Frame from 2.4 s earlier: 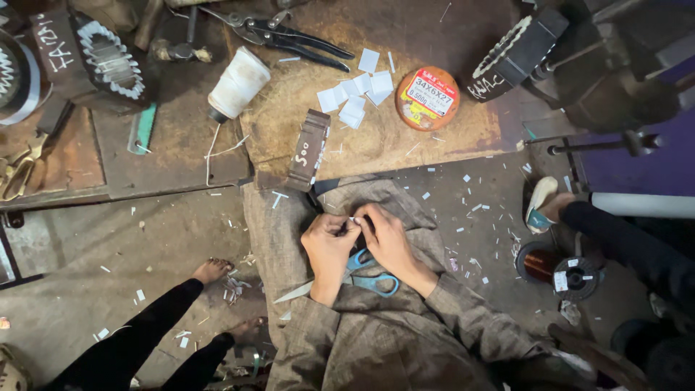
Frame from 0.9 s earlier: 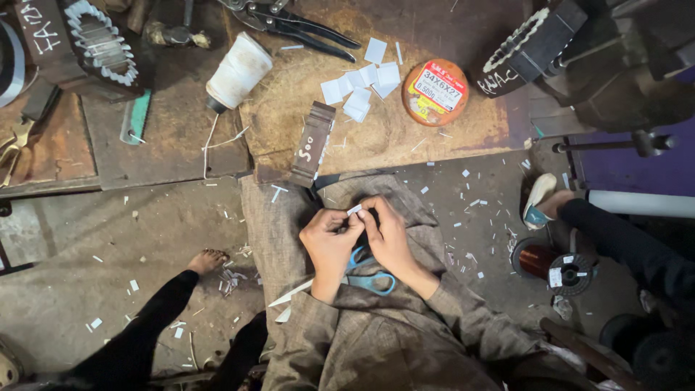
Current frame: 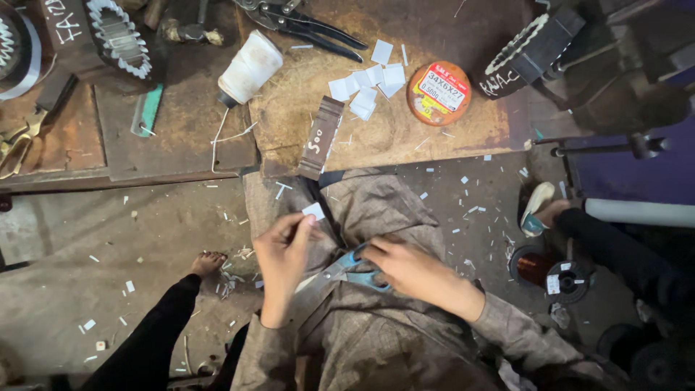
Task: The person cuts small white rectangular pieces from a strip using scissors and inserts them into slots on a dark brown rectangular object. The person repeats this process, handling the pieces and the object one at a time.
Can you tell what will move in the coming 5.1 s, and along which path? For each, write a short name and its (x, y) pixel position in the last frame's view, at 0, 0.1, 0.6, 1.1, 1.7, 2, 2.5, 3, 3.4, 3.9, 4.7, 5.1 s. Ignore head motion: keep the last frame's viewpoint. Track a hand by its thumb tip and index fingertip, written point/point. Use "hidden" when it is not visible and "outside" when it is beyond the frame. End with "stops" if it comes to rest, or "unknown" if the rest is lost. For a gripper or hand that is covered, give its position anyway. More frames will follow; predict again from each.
blue-handled scissors: (336, 273) (335, 272) (343, 239) (350, 235) (356, 237) (348, 238) (352, 240) (359, 242) (363, 244) (367, 238) (419, 191) (413, 191)
small white paper piece: (313, 212) (304, 207) (251, 195) (300, 184) (300, 185) (307, 200) (316, 201) (322, 205) (330, 211) (347, 220) (374, 233) (368, 230)
left hand: (311, 218)/(313, 215) (300, 215)/(301, 212) (248, 206)/(251, 203) (300, 192)/(302, 191) (304, 194)/(306, 194) (310, 205)/(312, 206) (314, 211)/(317, 208) (323, 213)/(326, 213) (331, 218)/(333, 220) (349, 225)/(349, 230) (369, 235)/(366, 232) (364, 232)/(357, 225)
right hand: (379, 274)/(365, 254) (385, 274)/(364, 254) (354, 282)/(361, 270) (351, 272)/(356, 260) (351, 261)/(365, 262) (349, 268)/(359, 269) (354, 281)/(349, 254) (358, 276)/(368, 272) (361, 280)/(368, 275) (369, 281)/(363, 256) (381, 233)/(388, 222) (379, 235)/(386, 224)

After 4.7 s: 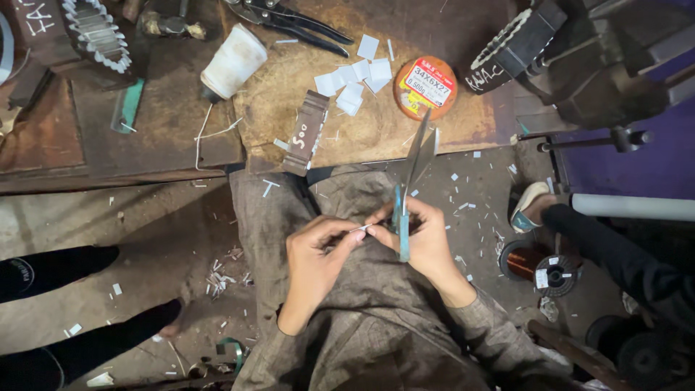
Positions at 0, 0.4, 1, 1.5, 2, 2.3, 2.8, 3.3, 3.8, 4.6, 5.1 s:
blue-handled scissors: (407, 187) (402, 187) (372, 250) (376, 252) (369, 251) (371, 250) (367, 250) (366, 247) (368, 253) (366, 261) (340, 270)
small white paper piece: (363, 229) (357, 227) (324, 208) (324, 214) (323, 214) (322, 215) (319, 213) (306, 208) (318, 217) (260, 233) (344, 224)
left hand: (358, 232)/(355, 229) (353, 229)/(346, 222) (318, 211)/(317, 201) (318, 215)/(319, 210) (316, 214)/(317, 209) (315, 215)/(315, 210) (313, 215)/(312, 206) (301, 213)/(288, 204) (313, 220)/(313, 215) (264, 232)/(258, 217) (335, 229)/(329, 223)
right hand: (371, 230)/(377, 219) (368, 232)/(376, 221) (394, 304)/(381, 288) (389, 296)/(391, 287) (382, 292)/(390, 288) (381, 291)/(392, 289) (383, 297)/(383, 286) (383, 297)/(377, 284) (384, 300)/(383, 287) (377, 292)/(381, 264) (355, 233)/(356, 227)

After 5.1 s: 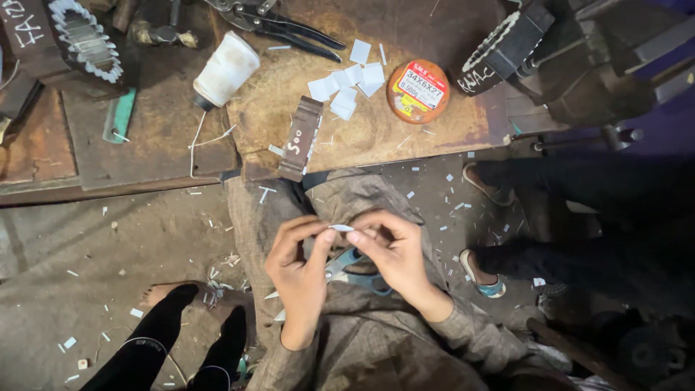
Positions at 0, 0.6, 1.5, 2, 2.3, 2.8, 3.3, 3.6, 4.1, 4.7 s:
dark brown slotted stator core: (301, 138) (301, 138) (301, 138) (301, 138) (301, 138) (305, 126) (279, 142) (276, 149) (272, 163) (280, 166)
small white paper piece: (341, 228) (348, 223) (337, 226) (347, 235) (363, 230) (369, 213) (310, 165) (302, 171) (295, 180) (296, 177)
left hand: (332, 233)/(326, 228) (337, 227)/(332, 221) (336, 227)/(332, 227) (344, 235)/(343, 235) (357, 231)/(358, 228) (331, 110)/(301, 85) (276, 114)/(262, 100) (271, 131)/(256, 114) (268, 162)/(247, 148) (286, 169)/(266, 156)
right hand: (352, 236)/(353, 231) (362, 226)/(365, 221) (354, 236)/(345, 223) (357, 241)/(355, 232) (372, 234)/(373, 225) (370, 216)/(378, 208) (318, 172)/(322, 163) (309, 177)/(314, 170) (304, 183)/(305, 175) (302, 182)/(305, 171)

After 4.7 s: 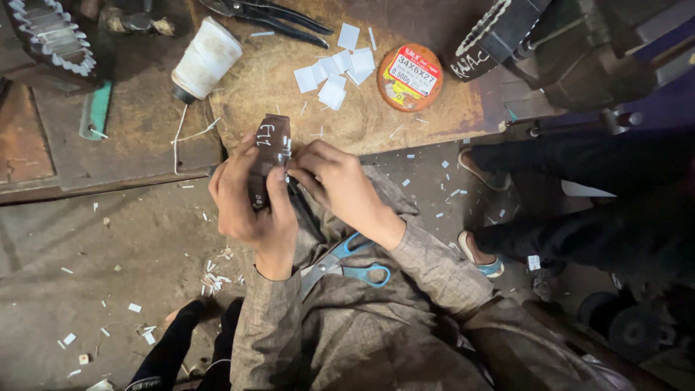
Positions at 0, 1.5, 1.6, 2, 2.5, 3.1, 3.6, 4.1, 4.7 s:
dark brown slotted stator core: (268, 161) (262, 155) (262, 155) (250, 157) (245, 169) (283, 141) stops
small white paper piece: (286, 171) (295, 167) (295, 169) (304, 167) hidden hidden hidden hidden hidden
small white paper piece: hidden hidden hidden hidden hidden (338, 85) (343, 217) (339, 209) (347, 196)
left hand: (274, 163)/(252, 150) (265, 156)/(241, 139) (265, 156)/(239, 139) (238, 183)/(239, 142) (227, 181)/(228, 152) (302, 169)/(265, 139) (337, 219)/(331, 207) (332, 207)/(330, 198) (347, 196)/(339, 197)
right hand: (293, 175)/(295, 164) (305, 167)/(312, 156) (304, 163)/(315, 151) (305, 163)/(315, 150) (319, 147)/(326, 135) (339, 96)/(346, 76) (346, 208)/(345, 207) (343, 204)/(343, 197) (355, 195)/(357, 193)

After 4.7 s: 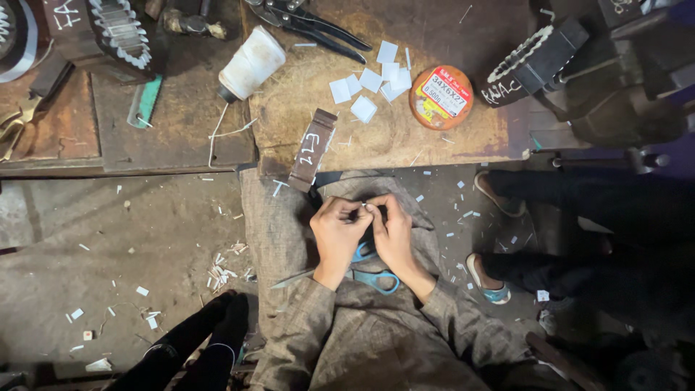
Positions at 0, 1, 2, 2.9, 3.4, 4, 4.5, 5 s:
blue-handled scissors: (349, 274) (349, 274) (336, 271) (338, 234) (346, 239) (349, 240) (352, 237) (358, 239)
small white paper piece: (364, 205) (353, 203) (322, 213) (271, 193) (296, 188) (298, 190) (318, 201) (331, 215)
left hand: (364, 205)/(356, 205) (353, 211)/(349, 205) (323, 218)/(321, 214) (271, 203)/(274, 203) (296, 194)/(299, 195) (299, 197)/(301, 198) (321, 208)/(322, 207) (333, 221)/(334, 223)
right hand: (372, 205)/(373, 204) (363, 209)/(363, 205) (374, 265)/(366, 244) (345, 276)/(348, 268) (346, 269)/(354, 261) (349, 261)/(362, 261) (353, 260)/(363, 262) (353, 273)/(357, 249)

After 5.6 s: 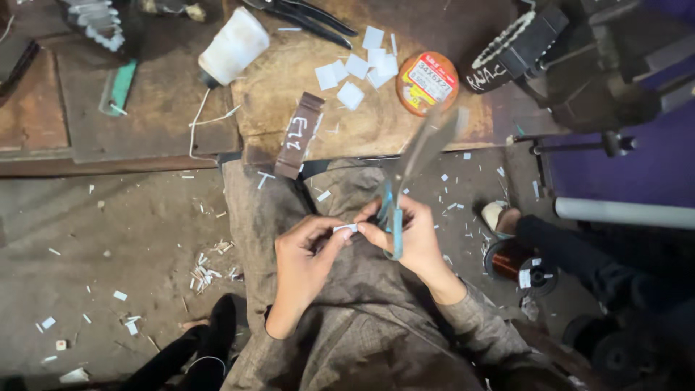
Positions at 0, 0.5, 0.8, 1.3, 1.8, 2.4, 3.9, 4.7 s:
blue-handled scissors: (399, 187) (394, 190) (353, 218) (357, 246) (362, 248) (357, 244) (357, 247) (357, 252)
small white paper piece: (345, 228) (349, 225) (312, 211) (321, 206) (321, 209) (321, 212) (313, 209) (313, 214)
left hand: (347, 230)/(345, 226) (344, 232)/(338, 227) (311, 217)/(307, 206) (315, 209)/(314, 200) (314, 211)/(312, 202) (313, 215)/(311, 207) (309, 213)/(303, 206) (308, 216)/(307, 210)
right hand: (360, 228)/(365, 213) (358, 230)/(366, 216) (356, 272)/(356, 254) (381, 300)/(363, 284) (375, 300)/(365, 280) (367, 284)/(376, 280) (371, 296)/(366, 284) (375, 301)/(367, 283)

